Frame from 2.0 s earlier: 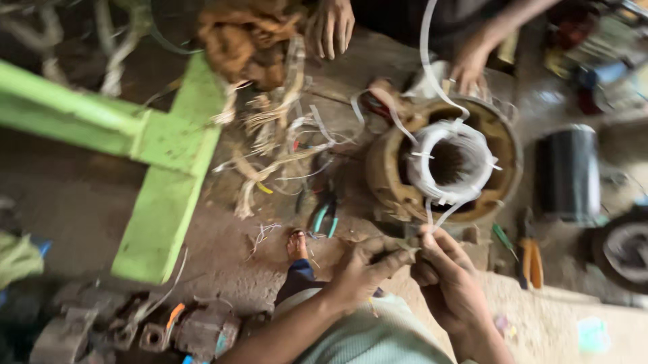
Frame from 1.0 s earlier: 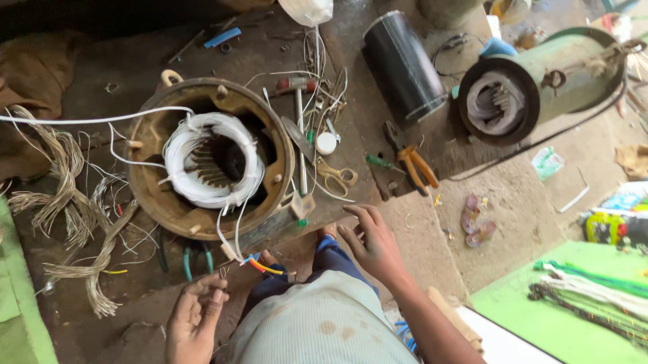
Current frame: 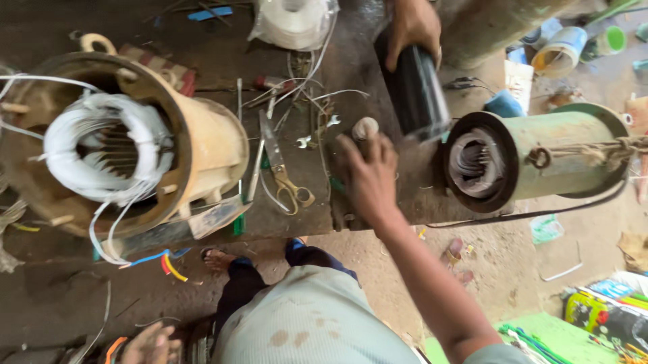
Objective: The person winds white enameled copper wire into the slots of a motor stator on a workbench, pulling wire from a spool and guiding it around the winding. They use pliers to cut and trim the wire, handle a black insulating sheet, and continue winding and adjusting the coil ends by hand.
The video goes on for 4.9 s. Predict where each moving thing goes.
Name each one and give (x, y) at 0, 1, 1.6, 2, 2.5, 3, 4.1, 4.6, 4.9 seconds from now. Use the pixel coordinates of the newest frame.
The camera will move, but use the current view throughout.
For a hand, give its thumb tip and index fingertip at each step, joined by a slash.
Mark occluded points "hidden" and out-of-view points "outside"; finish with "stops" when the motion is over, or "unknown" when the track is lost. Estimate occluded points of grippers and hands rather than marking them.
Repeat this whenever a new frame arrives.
black tape roll: hidden hidden hidden hidden hidden hidden hidden (196, 286) (114, 308)
left hand: (170, 306)/(165, 292) outside outside outside unknown
right hand: (344, 161)/(341, 135) (242, 257)/(244, 246) (174, 303)/(182, 290) (164, 337)/(184, 326) outside (238, 351)/(251, 345) (355, 156)/(349, 142) (207, 297)/(197, 273) (120, 326)/(127, 309)

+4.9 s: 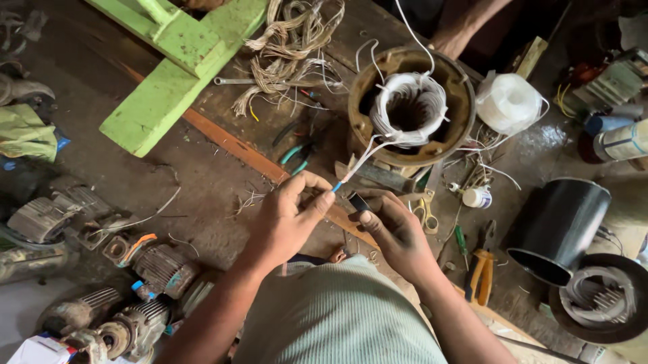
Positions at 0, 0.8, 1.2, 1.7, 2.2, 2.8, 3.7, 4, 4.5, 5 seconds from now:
blue lead cable with red and yellow wires: (335, 187) (317, 190) (325, 178) (325, 169) (301, 178) (311, 165) (341, 154) (336, 164) (335, 165) (337, 147)
black tape roll: (358, 203) (349, 188) (339, 178) (337, 172) (333, 151) (335, 148) (341, 135) (338, 170) (333, 174) (378, 191)
left hand: (329, 195)/(325, 190) (314, 179)/(317, 167) (314, 172)/(309, 166) (328, 161)/(315, 171) (324, 158)/(315, 155) (321, 155)/(317, 147) (353, 154)/(347, 145) (350, 156)/(340, 151) (347, 154)/(340, 149) (340, 141)/(338, 146)
right hand: (363, 216)/(356, 210) (341, 196)/(331, 176) (344, 178)/(353, 148) (350, 180)/(360, 174) (347, 155)/(353, 145) (358, 149)/(366, 150) (383, 155)/(381, 142) (358, 179)/(345, 177) (344, 176)/(339, 170) (363, 224)/(354, 228)

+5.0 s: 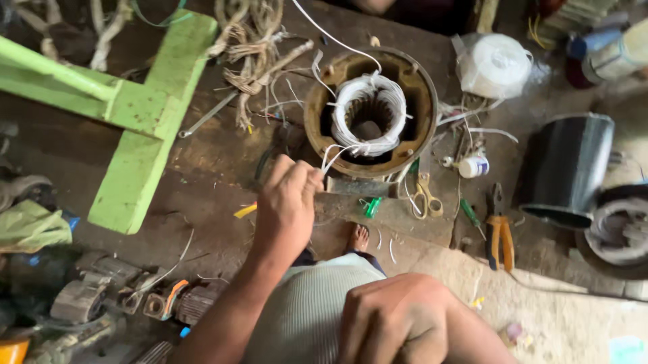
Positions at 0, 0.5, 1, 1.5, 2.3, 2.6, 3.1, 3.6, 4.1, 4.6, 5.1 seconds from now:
blue lead cable with red and yellow wires: (322, 174) (296, 207) (300, 213) (307, 213) (317, 214) stops
black tape roll: (379, 193) (419, 191) (453, 189) stops
brass-handled scissors: (423, 188) (423, 188) (425, 186) (500, 272) (529, 306) (529, 301) (537, 296) (523, 313) (525, 280) (536, 289) (530, 281)
curled black insulating sheet: (567, 169) (567, 169) (567, 169) (581, 170) (546, 192) (578, 198) (615, 185) (579, 173) (562, 191) (557, 194) (561, 201)
left hand: (320, 178)/(320, 184) (315, 204)/(309, 194) (362, 217)/(349, 212) (567, 218)/(593, 174) (568, 218)/(528, 162) (624, 212)/(579, 197) outside/(643, 206) (603, 199)/(589, 201) (578, 233)/(563, 192) (575, 182)/(549, 178) (587, 198)/(581, 175)
right hand: (367, 265)/(360, 268) (428, 190)/(444, 171) (430, 202)/(439, 195) (528, 305)/(517, 295) (536, 324)/(535, 338) (538, 323)/(536, 334) (549, 315)/(551, 331) (540, 345)/(543, 350) (558, 308)/(537, 308) (570, 322)/(553, 323) (592, 318)/(549, 315)

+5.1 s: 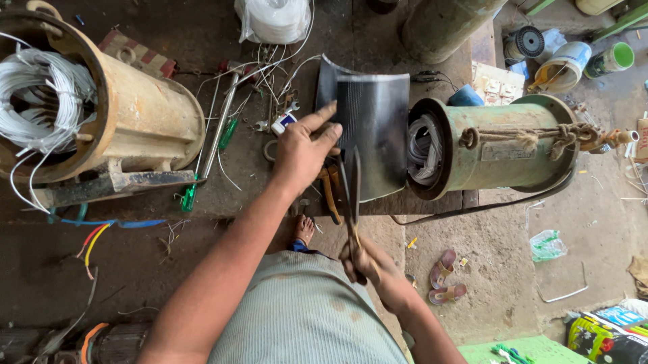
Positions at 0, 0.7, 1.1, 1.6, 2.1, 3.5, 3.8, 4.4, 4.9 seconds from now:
brass-handled scissors: (352, 224) (354, 193) (355, 168) (343, 149) (326, 109) stops
narrow black insulating strip: hidden hidden hidden (325, 120) (250, 223) outside outside (7, 325) (30, 316)
left hand: (340, 127)/(336, 103) (339, 114)/(336, 89) (346, 116)/(344, 87) (323, 124)/(320, 95) (235, 226)/(237, 218) outside outside outside outside
right hand: (359, 253)/(344, 259) (348, 217)/(348, 227) (348, 191)/(350, 203) (342, 167)/(342, 184) (269, 227)/(256, 204) outside outside (19, 340)/(37, 338) (76, 313)/(90, 304)

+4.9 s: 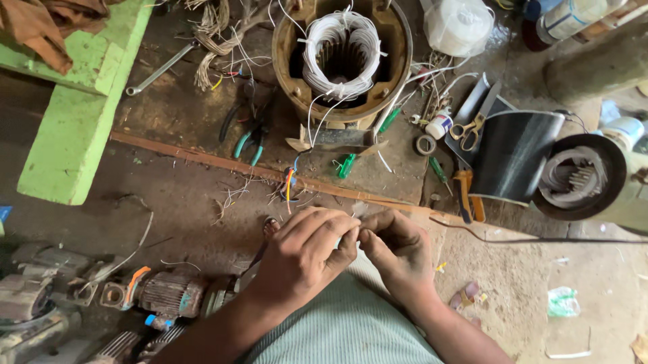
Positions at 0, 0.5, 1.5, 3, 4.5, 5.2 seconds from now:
blue lead cable with red and yellow wires: (292, 174) (292, 174) (304, 166) (296, 160) (307, 159) (291, 169)
narrow black insulating strip: (358, 226) (361, 221) (302, 163) (266, 133) (300, 166) (287, 142)
left hand: (354, 234)/(350, 222) (337, 215)/(333, 211) (279, 166)/(275, 152) (283, 170)/(273, 156) (287, 162)/(294, 159) (289, 158)/(285, 145)
right hand: (362, 235)/(363, 231) (387, 227)/(387, 218) (306, 173)/(301, 173) (283, 134)/(279, 125) (300, 152)/(290, 140) (304, 136)/(290, 118)

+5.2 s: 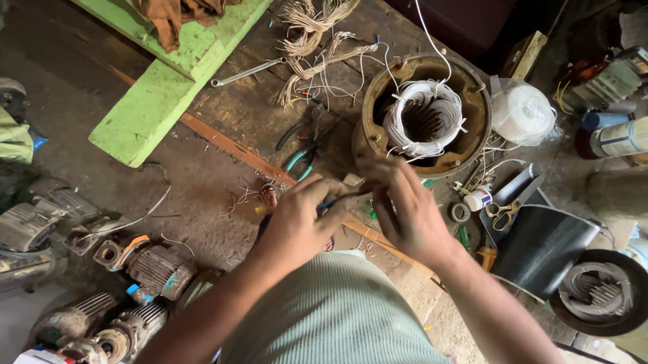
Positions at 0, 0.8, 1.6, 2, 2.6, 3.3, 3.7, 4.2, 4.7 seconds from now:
blue lead cable with red and yellow wires: (329, 204) (345, 198) (352, 197) (342, 199) (337, 200) (355, 198) (351, 199) stops
narrow black insulating strip: (354, 193) (346, 169) (347, 173) (353, 197) (365, 223) (354, 180) (358, 208) (361, 188) (361, 198)
right hand: (371, 193)/(365, 174) (368, 179)/(363, 161) (366, 179)/(360, 161) (354, 207)/(352, 195) (372, 207)/(365, 187) (367, 178)/(363, 164) (358, 205)/(363, 205) (370, 175)/(367, 165) (361, 179)/(362, 171)

